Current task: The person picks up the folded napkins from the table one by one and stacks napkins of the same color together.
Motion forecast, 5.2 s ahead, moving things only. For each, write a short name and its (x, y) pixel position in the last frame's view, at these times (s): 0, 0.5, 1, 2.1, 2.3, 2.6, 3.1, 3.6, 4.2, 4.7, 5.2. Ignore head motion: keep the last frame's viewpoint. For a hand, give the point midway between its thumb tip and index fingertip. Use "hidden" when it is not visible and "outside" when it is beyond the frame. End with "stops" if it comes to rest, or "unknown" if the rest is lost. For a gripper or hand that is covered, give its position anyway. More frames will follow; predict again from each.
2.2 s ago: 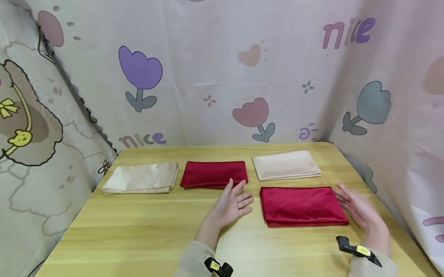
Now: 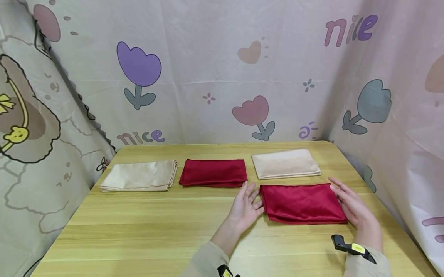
folded red satin napkin: (302, 203) (302, 203) (303, 203) (301, 204) (301, 204) (300, 204) (295, 201) (292, 199) (289, 196) (282, 195) (274, 194)
left hand: (248, 183) (252, 185) (261, 187) (272, 201) (272, 201) (272, 200) (269, 198) (265, 197) (261, 196) (252, 194) (244, 194)

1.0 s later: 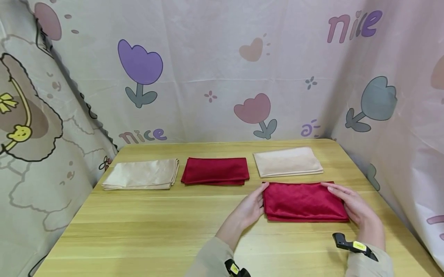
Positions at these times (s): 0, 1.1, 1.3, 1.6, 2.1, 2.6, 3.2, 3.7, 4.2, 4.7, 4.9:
folded red satin napkin: (305, 202) (303, 202) (304, 203) (302, 202) (297, 199) (294, 198) (291, 195) (284, 194) (276, 193) (268, 193) (264, 193)
left hand: (263, 185) (274, 199) (275, 199) (274, 199) (272, 196) (268, 196) (263, 194) (255, 193) (246, 192) (238, 192) (234, 192)
right hand: (322, 188) (317, 193) (316, 193) (316, 193) (313, 191) (311, 192) (311, 192) (304, 193) (297, 192) (290, 193) (286, 193)

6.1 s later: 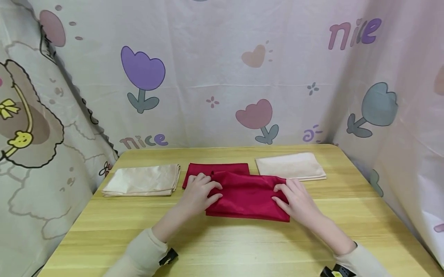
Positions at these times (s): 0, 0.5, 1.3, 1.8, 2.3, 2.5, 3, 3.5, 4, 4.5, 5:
folded red satin napkin: (248, 196) (241, 193) (232, 188) (229, 185) (226, 181) (225, 180) (223, 178) (221, 174) (220, 171) stops
left hand: (217, 194) (211, 192) (202, 188) (199, 185) (196, 181) (195, 180) (193, 179) (192, 174) (192, 169) stops
right hand: (272, 196) (264, 193) (257, 189) (252, 185) (248, 182) (246, 180) (244, 178) (242, 174) (240, 172) (239, 171) (237, 171)

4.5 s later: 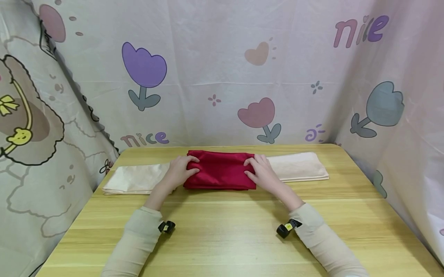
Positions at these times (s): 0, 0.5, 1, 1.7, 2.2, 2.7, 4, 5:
left hand: (194, 167) (193, 167) (191, 167) (191, 170) (190, 173) (189, 176) (176, 170) (151, 162)
right hand: (241, 170) (238, 170) (237, 170) (237, 170) (239, 172) (240, 174) (248, 166) (226, 159)

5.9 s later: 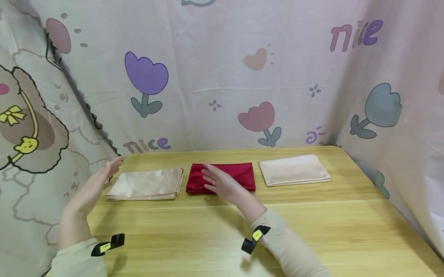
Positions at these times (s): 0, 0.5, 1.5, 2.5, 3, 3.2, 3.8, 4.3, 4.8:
left hand: (109, 161) (100, 165) (91, 174) (92, 181) (99, 179) (102, 180) (102, 181) (104, 184) (105, 187)
right hand: (200, 166) (187, 171) unknown

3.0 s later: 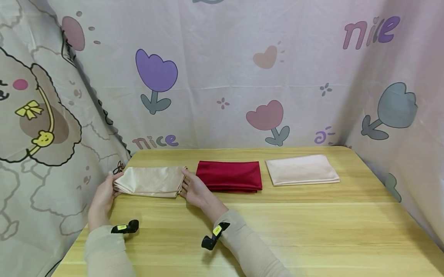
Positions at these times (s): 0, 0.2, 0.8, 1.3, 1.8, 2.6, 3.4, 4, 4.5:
left hand: (110, 174) (112, 175) (113, 176) (114, 179) (115, 181) (120, 182) (121, 181) (119, 176) (121, 175)
right hand: (177, 171) (176, 171) (176, 170) (176, 170) (168, 171) (161, 184) (162, 183) (163, 178) (166, 175)

